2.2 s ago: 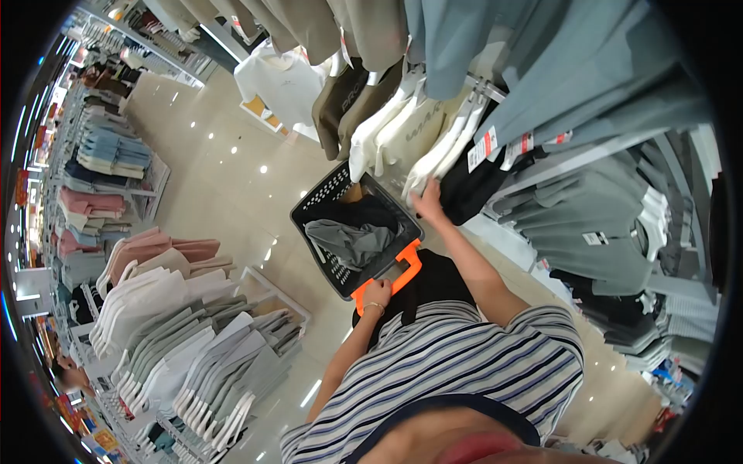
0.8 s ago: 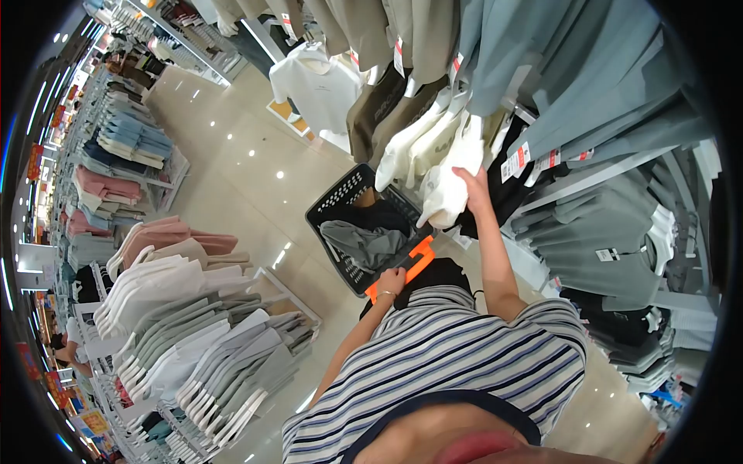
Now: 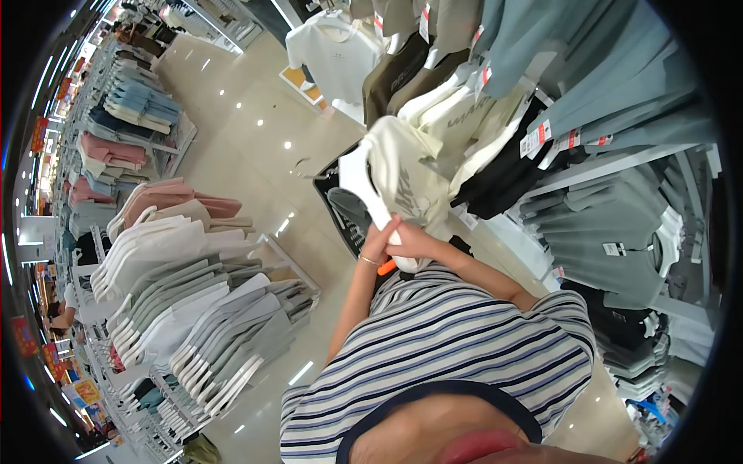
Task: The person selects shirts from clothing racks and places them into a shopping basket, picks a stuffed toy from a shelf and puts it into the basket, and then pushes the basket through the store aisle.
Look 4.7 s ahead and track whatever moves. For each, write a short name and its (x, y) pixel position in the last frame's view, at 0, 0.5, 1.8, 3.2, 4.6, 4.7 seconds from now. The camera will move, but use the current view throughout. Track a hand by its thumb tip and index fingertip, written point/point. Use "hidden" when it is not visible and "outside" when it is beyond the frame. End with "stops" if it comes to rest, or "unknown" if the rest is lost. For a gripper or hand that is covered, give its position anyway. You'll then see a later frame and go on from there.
black shopping basket with orange handle: (346, 209) (346, 209) (358, 215) (331, 231) (434, 367) (442, 375)
cream printed shirt on hanger: (401, 180) (373, 196) (399, 200) (387, 215) (446, 329) (450, 334)
left hand: (393, 216)/(395, 211) (346, 216)/(335, 213) (415, 238)/(412, 247) (410, 272)/(406, 263) (412, 381)/(407, 363) (412, 384)/(409, 366)
right hand: (386, 252)/(381, 220) (386, 269)/(376, 255) (444, 184)/(445, 170) (401, 245)/(408, 246) (423, 353)/(421, 356) (425, 356)/(422, 359)

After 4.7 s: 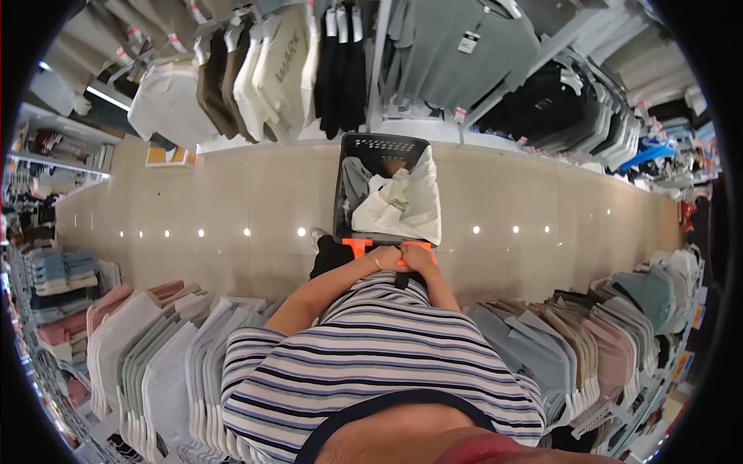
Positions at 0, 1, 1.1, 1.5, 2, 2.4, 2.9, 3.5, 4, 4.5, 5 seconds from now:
black shopping basket with orange handle: (387, 191) (454, 169) (457, 165) (467, 151) (483, 149) (503, 155) (527, 159) (549, 158) (570, 162) (586, 169) (620, 170)
cream printed shirt on hanger: (401, 205) (452, 195) (456, 189) (463, 175) (476, 173) (494, 177) (516, 178) (539, 174) (559, 175) (575, 181) (607, 176)
left hand: (411, 272)/(395, 264) (411, 212)/(409, 197) (416, 205)/(415, 189) (427, 189)/(429, 174) (443, 186)/(443, 173) (455, 182)/(460, 169) (476, 174)/(481, 161) (509, 170)/(514, 159) (540, 176)/(543, 167) (557, 180)/(560, 174) (600, 161)/(600, 155)
right hand: (401, 244)/(405, 254) (423, 200)/(422, 205) (429, 191)/(427, 198) (444, 178)/(443, 184) (456, 177)/(453, 183) (470, 172)/(465, 179) (493, 165)/(486, 172) (523, 166)/(518, 171) (549, 174)/(545, 178) (564, 179)/(560, 183) (578, 178)/(577, 178)

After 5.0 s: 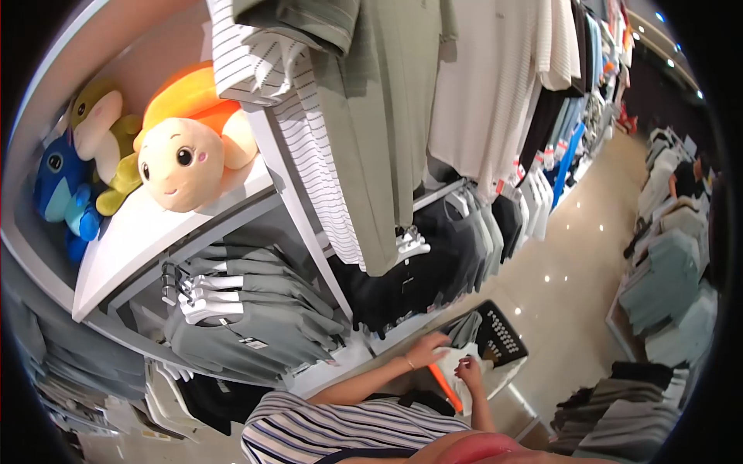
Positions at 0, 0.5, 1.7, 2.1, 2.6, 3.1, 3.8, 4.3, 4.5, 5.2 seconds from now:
black shopping basket with orange handle: (476, 350) (428, 365) (428, 365) (428, 365) (428, 365) (428, 365) (428, 365) (428, 365) (428, 365) (467, 335)
cream printed shirt on hanger: (464, 369) (447, 338) stops
olive green shirt on hanger: (371, 104) (382, 65) (494, 17) (541, 191) (526, 244) (468, 271) (494, 292) (502, 313) (515, 331) (468, 351)
left hand: (447, 356)/(448, 343) (381, 217)/(313, 200) (406, 238)/(399, 242) (418, 209)/(421, 205) (389, 230)/(407, 232) (314, 277)/(335, 261) (418, 391)/(425, 373) (428, 337)/(438, 330) (475, 365)/(481, 357) (436, 358)/(444, 360)
right hand: (460, 364)/(461, 361) outside outside (545, 281)/(546, 255) (525, 332)/(532, 309) (509, 325)/(519, 301) (497, 340)/(512, 317) (548, 343)/(567, 323) (566, 327)/(582, 312) (481, 350)/(489, 347)

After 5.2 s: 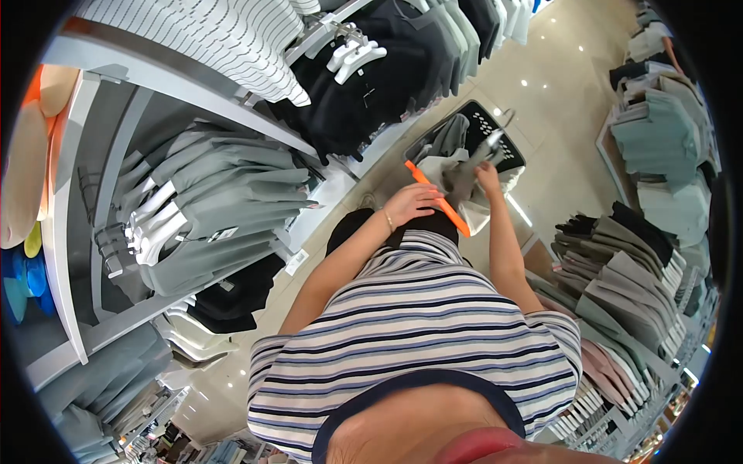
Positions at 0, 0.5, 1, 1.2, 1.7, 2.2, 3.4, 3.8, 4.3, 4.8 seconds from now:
black shopping basket with orange handle: (464, 162) (453, 174) (453, 174) (453, 174) (453, 174) (453, 174) (453, 174) (453, 174) (468, 159) (486, 141)
cream printed shirt on hanger: (462, 191) (462, 191) (462, 191) (462, 191) (462, 191) (462, 191) (462, 191) (462, 191) (494, 183) (525, 157)
orange plush turtle: (29, 151) (29, 151) hidden hidden (33, 215) (75, 258) (521, 133) (522, 137) (476, 166) (490, 151)
left hand: (426, 186)/(435, 187) (298, 166)/(303, 161) unknown
right hand: (474, 166)/(481, 160) (438, 167)/(436, 168) (314, 158)/(312, 159) (319, 198)/(313, 196) (331, 193)/(322, 189) (236, 202)/(198, 123) (606, 192)/(598, 170) (522, 156)/(530, 158) (440, 195)/(439, 194) (455, 180)/(456, 182)

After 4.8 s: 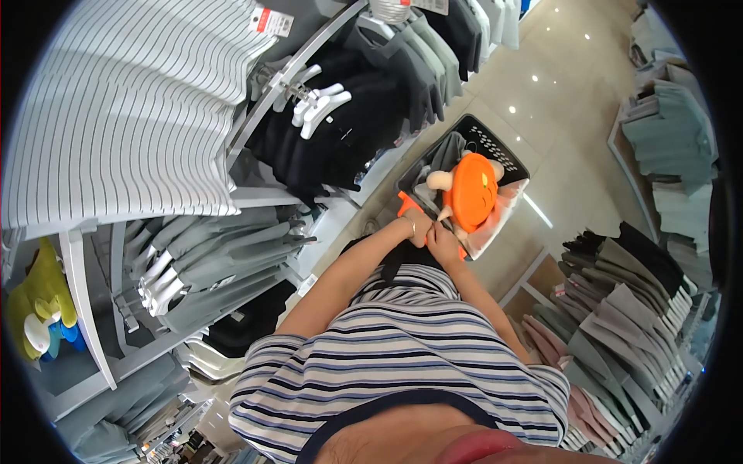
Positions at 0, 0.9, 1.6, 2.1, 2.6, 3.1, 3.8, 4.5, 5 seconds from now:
black shopping basket with orange handle: (463, 183) (511, 118) (540, 75) (553, 54) (574, 32) (585, 21) (588, 1) outside outside
cream printed shirt on hanger: (490, 218) (537, 154) (564, 106) (577, 82) (597, 58) (605, 45) (605, 21) (605, 8) (606, 3)
orange plush turtle: (470, 191) (516, 127) (545, 83) (557, 61) (578, 40) (589, 27) (592, 7) outside outside
left hand: (416, 238)/(416, 235) (476, 176)/(472, 174) (518, 123)/(514, 123) (534, 86)/(531, 88) (559, 52)/(556, 54) (578, 37)/(574, 39) (593, 16)/(590, 17) (592, 0)/(590, 1) outside
right hand: (431, 227)/(433, 228) (491, 167)/(495, 171) (530, 130)/(538, 134) (545, 97)/(550, 100) (568, 66)/(570, 70) (587, 49)/(588, 52) (600, 26)/(602, 28) (599, 10)/(599, 11) (599, 2)/(600, 4)

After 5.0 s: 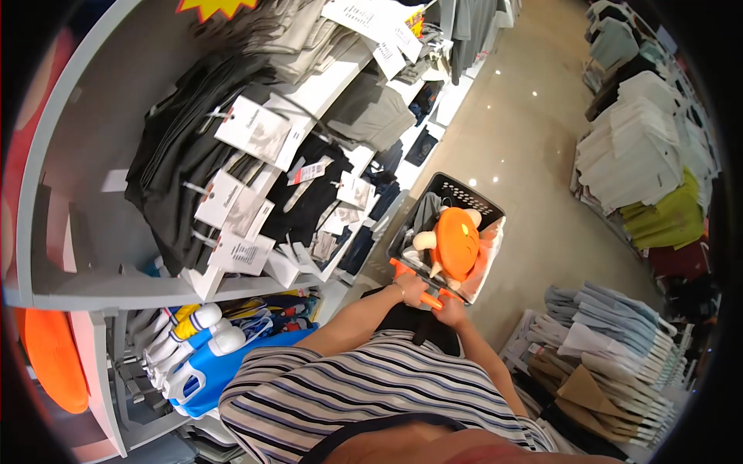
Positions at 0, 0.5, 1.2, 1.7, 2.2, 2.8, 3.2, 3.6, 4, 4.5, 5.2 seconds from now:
black shopping basket with orange handle: (447, 237) (474, 178) (499, 130) (512, 104) (523, 84) (531, 63) (536, 51) (538, 40) (539, 32) (542, 25) (543, 20)
cream printed shirt on hanger: (484, 255) (509, 197) (530, 147) (542, 119) (549, 98) (555, 74) (557, 61) (558, 48) (557, 39) (558, 31) (559, 26)
orange plush turtle: (454, 242) (481, 185) (505, 135) (520, 108) (528, 87) (536, 67) (540, 54) (542, 42) (543, 34) (546, 27) (547, 21)
left hand: (417, 300)/(419, 292) (453, 236)/(453, 231) (483, 177)/(482, 172) (500, 139)/(498, 136) (510, 110)/(509, 106) (525, 84)/(523, 83) (531, 68)/(529, 66) (535, 52)/(533, 51) (537, 42)/(535, 42) (538, 33)/(537, 32) (541, 28)/(539, 27)
right hand: (434, 309)/(439, 305) (467, 248)/(472, 244) (497, 184)/(500, 182) (514, 146)/(516, 145) (522, 117)/(524, 117) (536, 89)/(537, 90) (541, 71)/(542, 72) (543, 58)/(545, 59) (545, 46)/(546, 47) (547, 36)/(547, 37) (549, 29)/(550, 31)

